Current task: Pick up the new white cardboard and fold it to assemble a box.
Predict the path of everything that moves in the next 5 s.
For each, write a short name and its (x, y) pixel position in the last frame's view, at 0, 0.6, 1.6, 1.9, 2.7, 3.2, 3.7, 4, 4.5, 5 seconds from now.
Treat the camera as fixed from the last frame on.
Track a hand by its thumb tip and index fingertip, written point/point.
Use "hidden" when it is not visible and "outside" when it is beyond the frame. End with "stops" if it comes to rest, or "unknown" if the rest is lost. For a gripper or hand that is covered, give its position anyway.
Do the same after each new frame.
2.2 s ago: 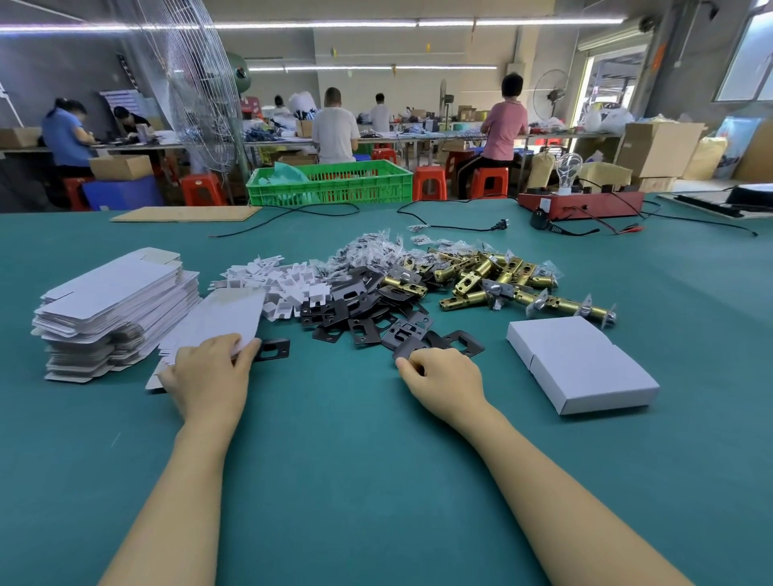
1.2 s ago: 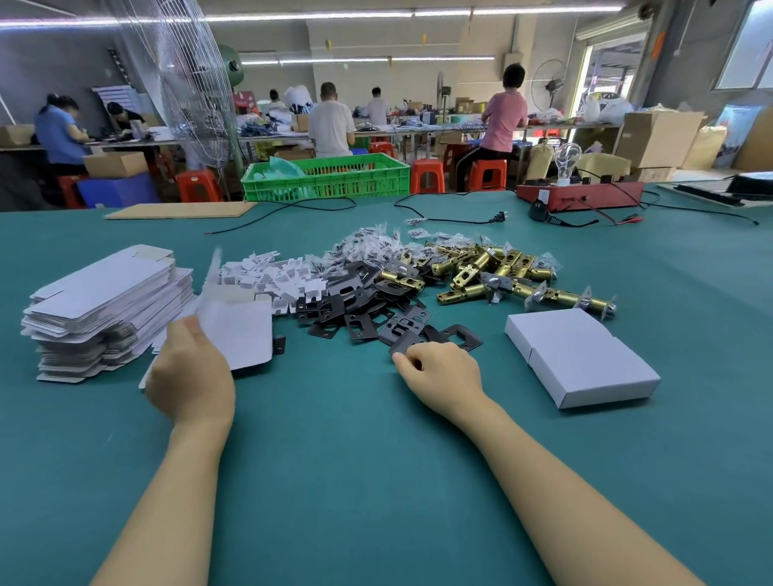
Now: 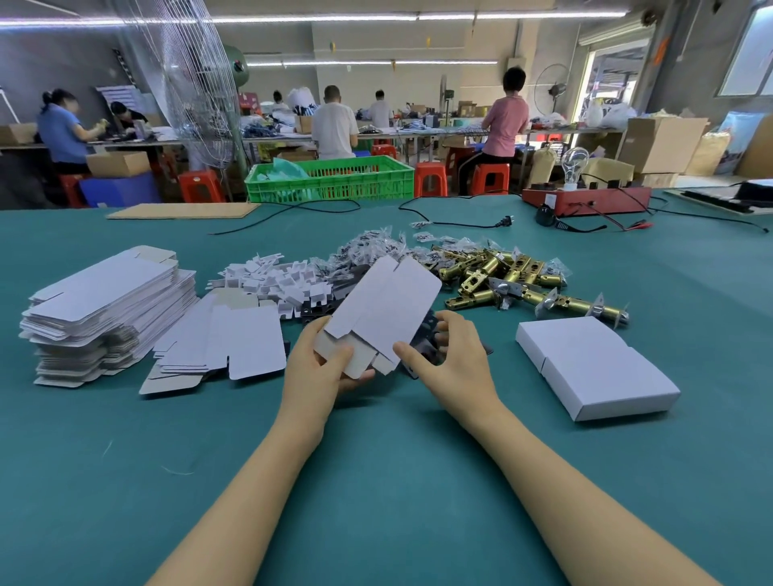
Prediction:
white cardboard box: (382, 312) (394, 300) (378, 300) (379, 308) (404, 343) (393, 342) (385, 322) (377, 296) (381, 315) (406, 332)
left hand: (348, 344)/(343, 317) (374, 349)/(363, 340) (379, 336)/(375, 333) (369, 342)/(377, 334) (396, 373)/(400, 353) (385, 348)/(387, 337) (382, 330)/(357, 306) (370, 334)/(349, 302) (375, 321)/(356, 298) (402, 335)/(367, 278)
right hand: (395, 347)/(427, 316) (388, 355)/(428, 286) (403, 362)/(413, 291) (397, 358)/(399, 305) (414, 313)/(406, 322) (405, 314)/(398, 315) (409, 296)/(403, 297) (346, 331)/(371, 285) (388, 290)/(404, 295) (449, 262)/(412, 263)

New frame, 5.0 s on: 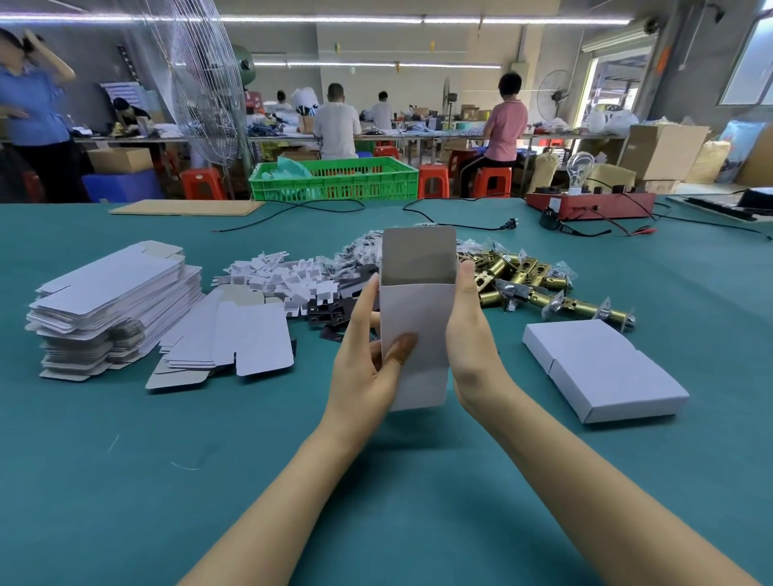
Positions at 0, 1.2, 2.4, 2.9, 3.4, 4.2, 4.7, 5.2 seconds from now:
white cardboard box: (417, 329) (412, 338) (412, 353) (406, 356) (409, 361) stops
left hand: (413, 331)/(380, 274) (373, 290)/(406, 295) (383, 289)/(395, 289) (368, 285)/(373, 272) (376, 283)/(386, 279) (381, 288)/(392, 283) (379, 285)/(387, 289) (379, 284)/(395, 302)
right hand: (462, 259)/(423, 260) (424, 273)/(410, 268) (413, 291)/(411, 295) (408, 280)/(407, 274) (413, 276)/(410, 272) (419, 277)/(416, 279) (418, 273)/(415, 285) (422, 280)/(417, 286)

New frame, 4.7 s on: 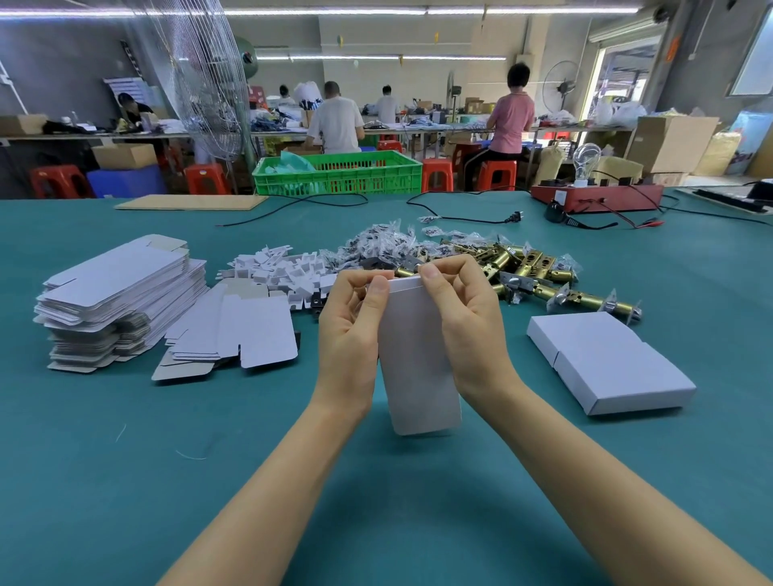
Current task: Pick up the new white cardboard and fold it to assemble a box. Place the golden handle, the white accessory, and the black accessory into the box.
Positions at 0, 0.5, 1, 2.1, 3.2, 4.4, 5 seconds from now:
white cardboard box: (417, 355) (419, 355) (414, 355) (415, 309) (392, 332) (377, 326) (379, 324)
left hand: (384, 277)/(393, 280) (384, 276)/(400, 293) (378, 289)/(395, 288) (428, 304)/(397, 268) (410, 350)/(399, 320) (395, 333)/(380, 313) (394, 332)/(381, 311)
right hand: (423, 265)/(421, 277) (427, 272)/(422, 277) (423, 275)/(419, 276) (441, 256)/(435, 262) (404, 349)/(405, 323) (490, 281)/(468, 260) (495, 265)/(485, 265)

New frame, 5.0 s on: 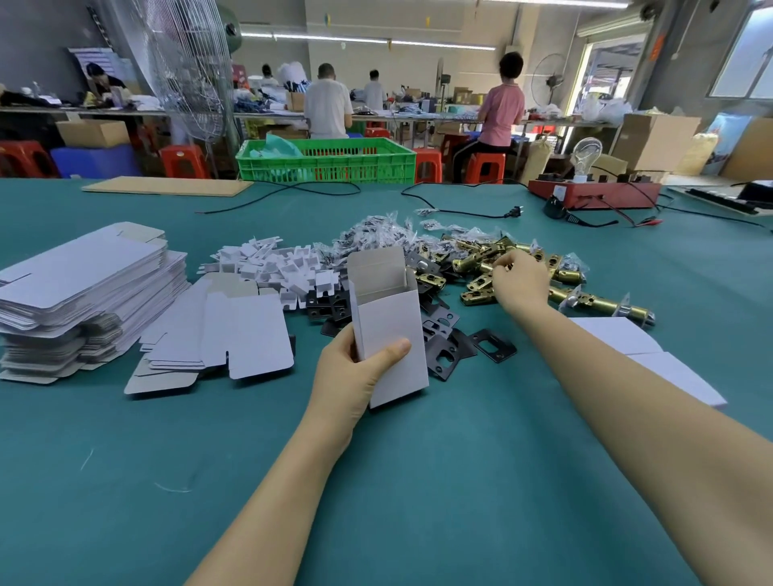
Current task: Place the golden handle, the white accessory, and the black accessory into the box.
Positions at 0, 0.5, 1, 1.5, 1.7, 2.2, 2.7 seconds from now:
white cardboard box: (389, 332) (406, 341) (422, 352) (424, 351) (422, 353) (419, 353) (406, 341)
golden latch handle: (507, 262) (557, 256) (468, 264) (445, 285) (433, 308) hidden hidden
left hand: (407, 341)/(391, 317) (420, 354)/(406, 322) (445, 376)/(425, 341) (443, 374)/(428, 339) (439, 372)/(426, 342) (441, 361)/(427, 349) (419, 352)/(410, 337)
right hand: (506, 265)/(495, 264) (591, 241)/(585, 248) (503, 202)/(494, 211) (457, 221)/(453, 228) (430, 253)/(425, 255) (443, 294)/(445, 265) (476, 271)/(486, 275)

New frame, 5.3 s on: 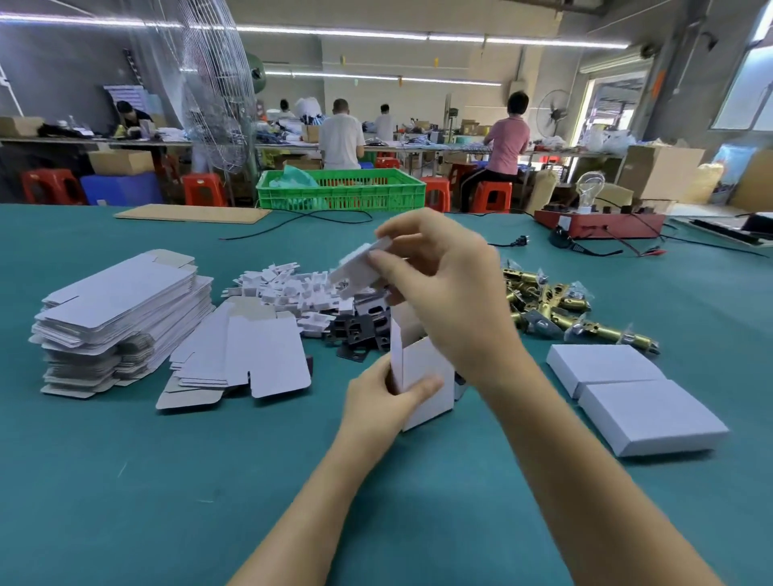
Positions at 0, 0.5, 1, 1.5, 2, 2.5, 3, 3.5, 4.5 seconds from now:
white cardboard box: (424, 372) (444, 375) (434, 380) (431, 367) (431, 363) (443, 368) (437, 365) (426, 365) (444, 375)
white plastic accessory: (360, 267) (473, 329) (428, 350) hidden hidden hidden hidden hidden hidden
black strike plate: (512, 371) (512, 371) (512, 371) (512, 371) (500, 369) (493, 371) (487, 375) (497, 353) (493, 312)
left hand: (442, 379)/(426, 370) (454, 399)/(448, 367) (449, 393)/(438, 364) (443, 387)/(430, 360) (440, 380)/(424, 367) (455, 390)/(425, 380) (449, 386)/(422, 374) (435, 380)/(426, 361) (458, 398)/(455, 364)
right hand: (373, 253)/(377, 237) (481, 315)/(475, 311) (425, 332)/(407, 333) (501, 295)/(496, 290) (511, 360)/(513, 365) (503, 367)/(506, 362) (480, 364)/(491, 352) (489, 361)/(494, 357) (502, 310)/(498, 305)

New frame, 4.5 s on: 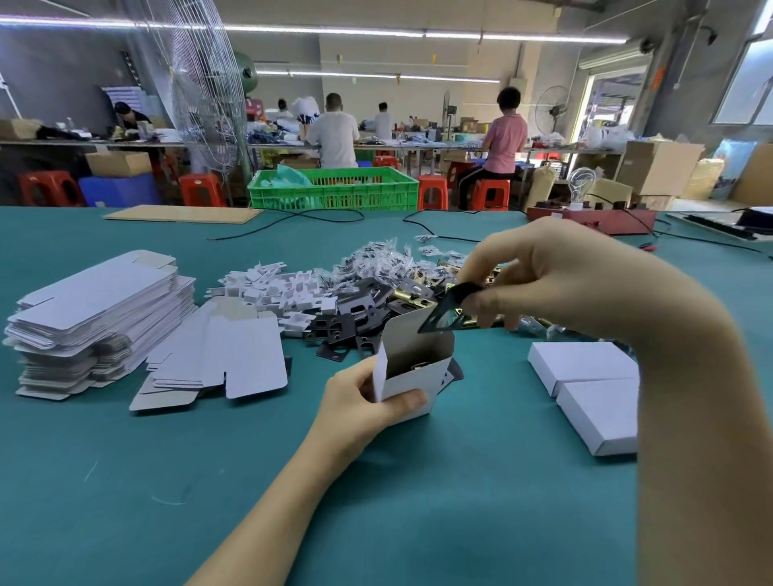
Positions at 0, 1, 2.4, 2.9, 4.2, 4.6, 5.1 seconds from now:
white cardboard box: (413, 373) (400, 369) (351, 340) (350, 339) (405, 374) (401, 363) (411, 372)
small clear bag of screws: hidden hidden hidden hidden (416, 325) (392, 334) hidden
left hand: (426, 396)/(424, 363) (414, 383)/(411, 353) (369, 345)/(360, 344) (368, 345)/(359, 338) (419, 384)/(414, 351) (413, 378)/(408, 349) (426, 382)/(422, 349)
right hand: (460, 307)/(456, 302) (400, 312)/(391, 306) (405, 272)/(404, 274) (405, 277)/(402, 276) (406, 321)/(406, 308) (419, 279)/(418, 296) (395, 333)/(399, 323)

